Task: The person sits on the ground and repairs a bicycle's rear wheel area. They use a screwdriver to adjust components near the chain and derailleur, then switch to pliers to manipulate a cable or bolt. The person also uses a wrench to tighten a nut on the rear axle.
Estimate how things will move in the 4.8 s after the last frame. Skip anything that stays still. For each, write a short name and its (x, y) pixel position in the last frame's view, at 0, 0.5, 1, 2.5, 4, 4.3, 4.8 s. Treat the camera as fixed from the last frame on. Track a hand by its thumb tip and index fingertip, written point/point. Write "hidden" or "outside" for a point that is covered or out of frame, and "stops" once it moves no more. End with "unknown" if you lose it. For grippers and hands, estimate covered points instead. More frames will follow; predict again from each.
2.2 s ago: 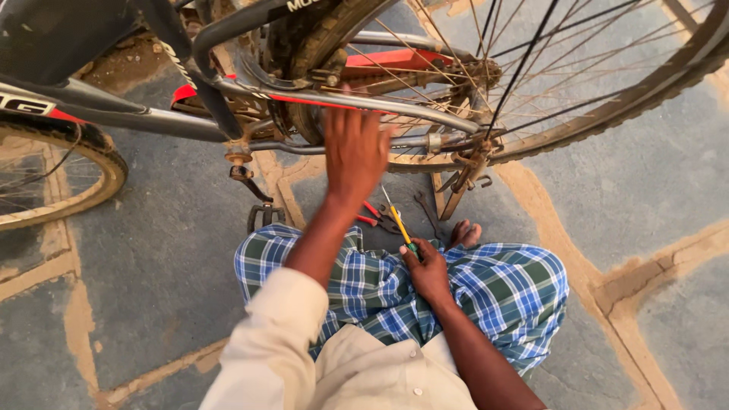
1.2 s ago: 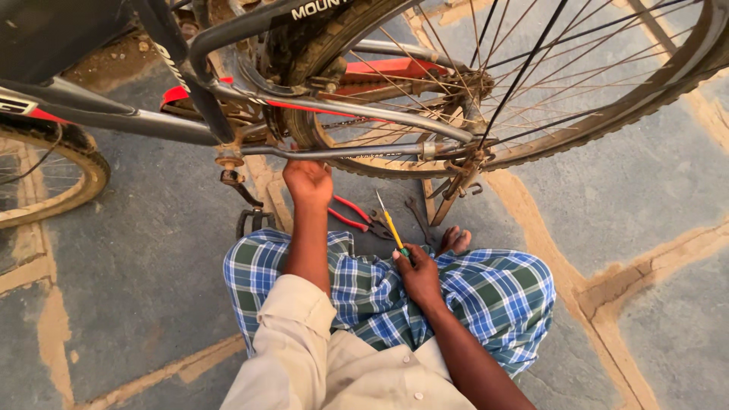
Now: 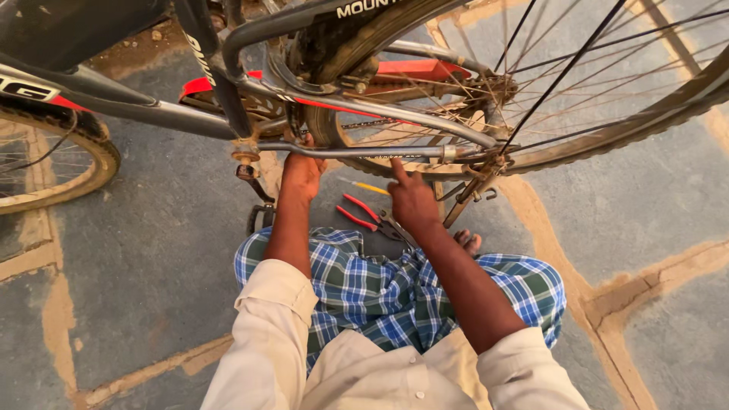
yellow and green screwdriver: (374, 189) (359, 204) (367, 208) (406, 203) stops
left hand: (308, 134)/(311, 139) (309, 133)/(312, 132) (327, 145)/(327, 145) (330, 144)/(332, 133) (319, 148)/(322, 137) (337, 147)/(337, 138) (343, 162)/(333, 156)
right hand: (399, 198)/(392, 194) (380, 211)/(381, 210) (391, 214)/(384, 201) (389, 234)/(391, 231) (389, 230)/(392, 228) (391, 232)/(393, 229) (422, 167)/(454, 162)

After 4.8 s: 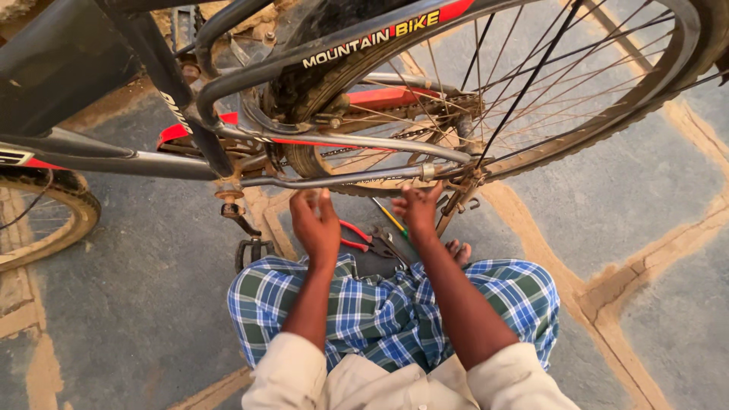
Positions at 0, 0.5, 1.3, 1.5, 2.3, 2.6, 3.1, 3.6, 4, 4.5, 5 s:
black bicycle pedal with crank: (254, 253) (254, 253) (184, 253) (183, 268) (232, 264) stops
left hand: (326, 195)/(316, 190) (321, 182)/(315, 176) (221, 240)/(177, 233) (189, 259)/(145, 254) (304, 212)/(302, 204) (367, 191)/(352, 151) (345, 180)/(357, 160) (344, 179)/(355, 152) (361, 189)/(357, 158) (367, 191)/(359, 159) (359, 179)/(355, 168)
right hand: (405, 188)/(435, 179) (380, 195)/(402, 179) (365, 239)/(372, 198) (367, 252)/(370, 228) (384, 247)/(386, 239) (389, 256)/(390, 248) (389, 254)/(393, 245) (392, 256)/(397, 245) (401, 251)/(404, 247) (401, 266)/(404, 253) (410, 251)/(410, 242)

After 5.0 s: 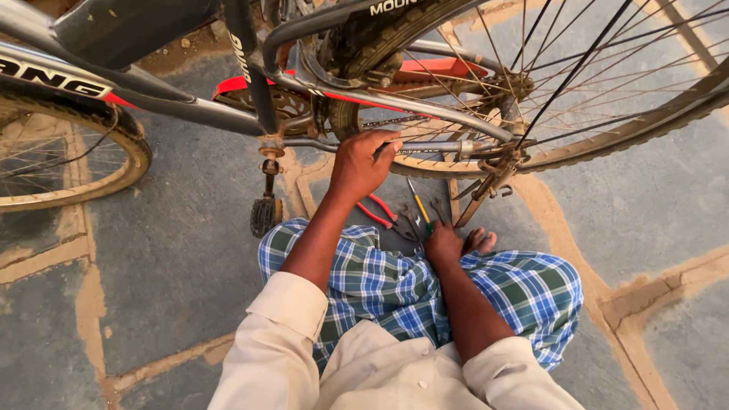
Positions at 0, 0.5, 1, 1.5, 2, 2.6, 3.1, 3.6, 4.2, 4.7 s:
yellow and green screwdriver: (421, 210) (416, 210) (392, 199) (392, 199) (392, 199) (392, 199) (392, 199) hidden hidden hidden
red-handled pliers: (385, 216) (385, 216) (385, 216) (385, 216) (393, 228) (418, 213) (428, 187) (418, 177) (414, 158) (407, 153)
left hand: (399, 146)/(396, 136) (388, 133)/(388, 126) (376, 106)/(402, 95) (372, 114)/(398, 92) (399, 156)/(404, 145) (431, 211)/(420, 196) (381, 138)/(399, 133) (365, 122)/(392, 95) (360, 97)/(393, 90) (358, 95)/(400, 96)
right hand: (432, 235)/(433, 227) (426, 219)/(427, 213) (426, 78)/(428, 72) (424, 217)/(424, 215) (405, 243)/(409, 222) (440, 216)/(454, 195) (418, 245)/(406, 222) (437, 230)/(397, 177) (432, 206)/(405, 158) (438, 189)/(404, 159)

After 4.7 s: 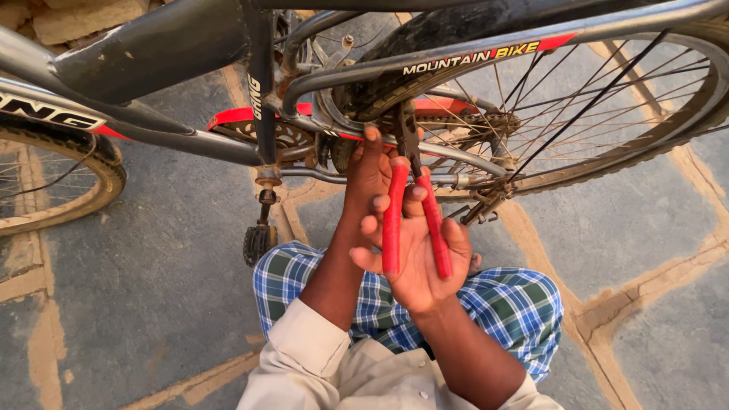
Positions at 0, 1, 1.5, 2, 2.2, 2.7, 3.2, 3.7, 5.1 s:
red-handled pliers: (412, 184) (420, 212) (411, 230) (440, 208) (440, 208) (421, 187) (423, 186) (414, 186) (470, 194)
left hand: (367, 132)/(402, 131) (370, 131)/(390, 126) (371, 147)/(385, 137) (375, 142)/(380, 128) (363, 146)/(383, 131) (375, 134)/(405, 136) (372, 135)/(389, 128) (365, 149)/(378, 136) (388, 133)/(385, 126)
right hand: (453, 224)/(422, 197) (463, 257)/(410, 182) (440, 273)/(380, 222) (464, 254)/(427, 180) (466, 257)/(425, 181) (447, 242)/(416, 178) (452, 229)/(402, 170) (450, 232)/(409, 172) (429, 227)/(442, 193)

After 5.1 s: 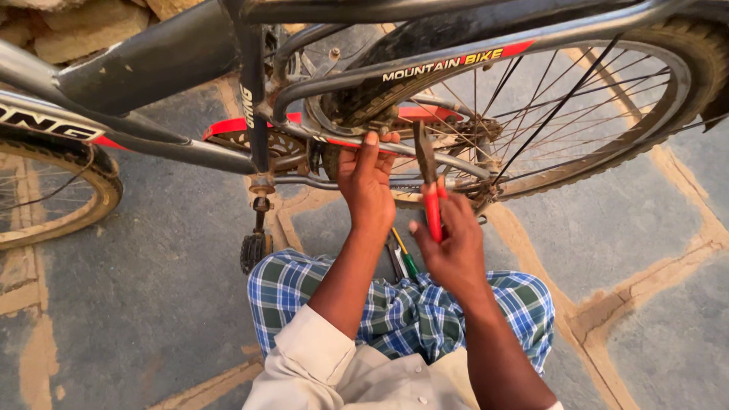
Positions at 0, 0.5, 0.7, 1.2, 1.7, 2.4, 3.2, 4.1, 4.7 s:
red-handled pliers: (429, 184) (418, 164) (417, 164) (414, 169) (408, 173) (398, 231) (387, 256) stops
left hand: (371, 138)/(369, 132) (369, 139)/(370, 135) (370, 137)/(370, 134) (373, 141)/(371, 137) (370, 146)/(365, 137) (392, 154)/(376, 125) (389, 163)/(365, 130) (352, 144)/(331, 112) (374, 172)/(372, 159)
right hand: (414, 228)/(425, 194) (422, 201)/(429, 170) (421, 199)/(429, 171) (421, 206)/(430, 177) (427, 216)/(427, 182) (401, 251)/(400, 230) (397, 277)/(394, 266) (391, 281)/(394, 269) (388, 268)/(387, 266)

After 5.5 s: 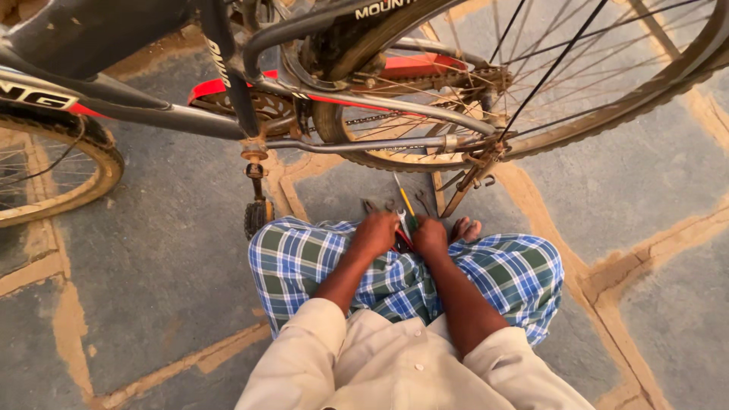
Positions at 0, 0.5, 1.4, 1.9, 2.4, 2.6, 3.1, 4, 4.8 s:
yellow and green screwdriver: (407, 203) (419, 205) (424, 187) stops
red-handled pliers: (388, 225) (402, 198) stops
small silver wrench: (403, 222) (403, 222) (407, 228) (402, 223) (398, 234) (397, 239) (409, 229) (419, 229) (441, 154)
left hand: (397, 224)/(398, 222) (394, 253)/(390, 242) (394, 249)/(384, 244) (394, 247)/(383, 242) (394, 247)/(384, 242) (396, 238)/(388, 236) (398, 233)/(391, 232) (388, 147)/(384, 134) (402, 87)/(404, 72)
right hand: (417, 229)/(413, 221) (406, 232)/(410, 229) (420, 225)/(422, 229) (413, 231)/(412, 230) (409, 237)/(409, 235) (405, 237)/(408, 234) (399, 240)/(404, 243) (394, 246)/(400, 239) (451, 164)/(448, 156)

